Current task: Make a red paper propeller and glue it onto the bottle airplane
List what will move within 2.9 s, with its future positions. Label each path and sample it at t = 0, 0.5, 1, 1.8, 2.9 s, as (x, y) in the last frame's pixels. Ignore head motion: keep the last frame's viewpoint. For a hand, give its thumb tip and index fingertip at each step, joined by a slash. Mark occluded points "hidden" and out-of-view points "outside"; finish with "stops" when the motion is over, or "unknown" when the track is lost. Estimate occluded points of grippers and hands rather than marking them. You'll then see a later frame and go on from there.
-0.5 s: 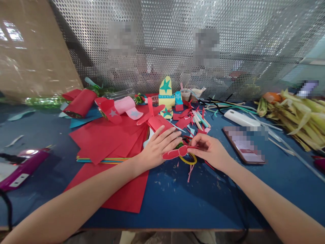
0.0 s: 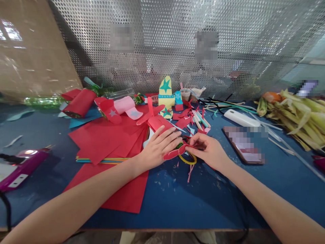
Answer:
right hand: (186, 148)/(192, 148) (184, 148)/(189, 145) (182, 151)/(186, 148) (183, 155)/(183, 149) (185, 152)/(186, 150)

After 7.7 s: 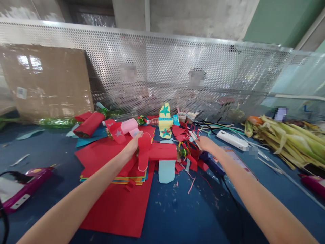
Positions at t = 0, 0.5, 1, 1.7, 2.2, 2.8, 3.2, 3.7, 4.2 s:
cream marker pen: (193, 137) (194, 137) (196, 136) (201, 176) (197, 182) (198, 178) (208, 160) (199, 174) (196, 177)
right hand: (193, 143)/(194, 140) (195, 140)/(196, 136) (200, 134)/(199, 135) (190, 169)/(201, 175) (183, 177)/(193, 185) (186, 171)/(195, 182) (204, 151)/(204, 161) (194, 166)/(191, 172) (186, 171)/(187, 179)

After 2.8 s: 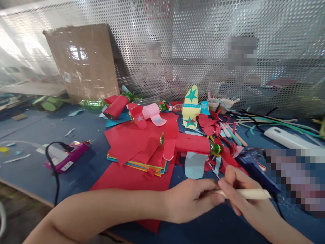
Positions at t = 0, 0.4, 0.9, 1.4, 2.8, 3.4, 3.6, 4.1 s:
red bottle airplane with light blue wings: (190, 144) (191, 144) (191, 147) (192, 149) (192, 153) stops
cream marker pen: (241, 194) (262, 172) (244, 189) (236, 191) (221, 180) (218, 180) (218, 181) (226, 179)
left hand: (224, 200)/(220, 202) (193, 181)/(198, 178) (188, 200)/(197, 189) (189, 203)/(200, 194) (195, 208)/(196, 189) (194, 207)/(194, 191) (195, 208)/(194, 191) (196, 207)/(195, 188)
right hand: (221, 178)/(233, 196) (254, 155)/(252, 171) (235, 175)/(228, 181) (220, 178)/(220, 188) (208, 171)/(215, 178) (205, 173)/(214, 181) (205, 174)/(214, 181) (213, 171)/(222, 179)

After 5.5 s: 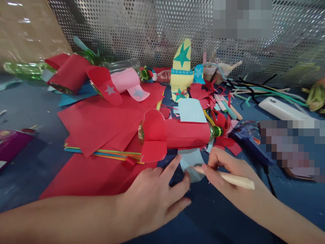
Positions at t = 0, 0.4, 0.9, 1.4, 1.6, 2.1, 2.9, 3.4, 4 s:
cream marker pen: (224, 177) (221, 170) (217, 164) (224, 166) (229, 168) (233, 169) (214, 166) (219, 160) (217, 165)
right hand: (205, 166)/(218, 176) (204, 160)/(215, 169) (200, 156)/(210, 163) (207, 156)/(219, 166) (212, 158)/(224, 168) (215, 160)/(228, 170) (196, 159)/(208, 165) (202, 151)/(211, 160) (203, 160)/(210, 165)

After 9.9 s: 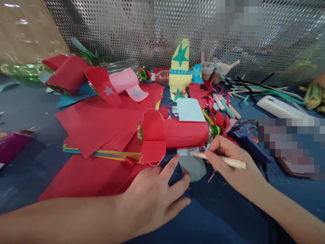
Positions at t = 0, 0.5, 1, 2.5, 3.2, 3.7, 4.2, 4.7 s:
right hand: (206, 151)/(215, 159) (207, 151)/(216, 159) (206, 151)/(216, 160) (204, 153)/(214, 159) (200, 153)/(211, 160) (200, 152)/(211, 159) (198, 152)/(209, 159) (197, 152)/(207, 159)

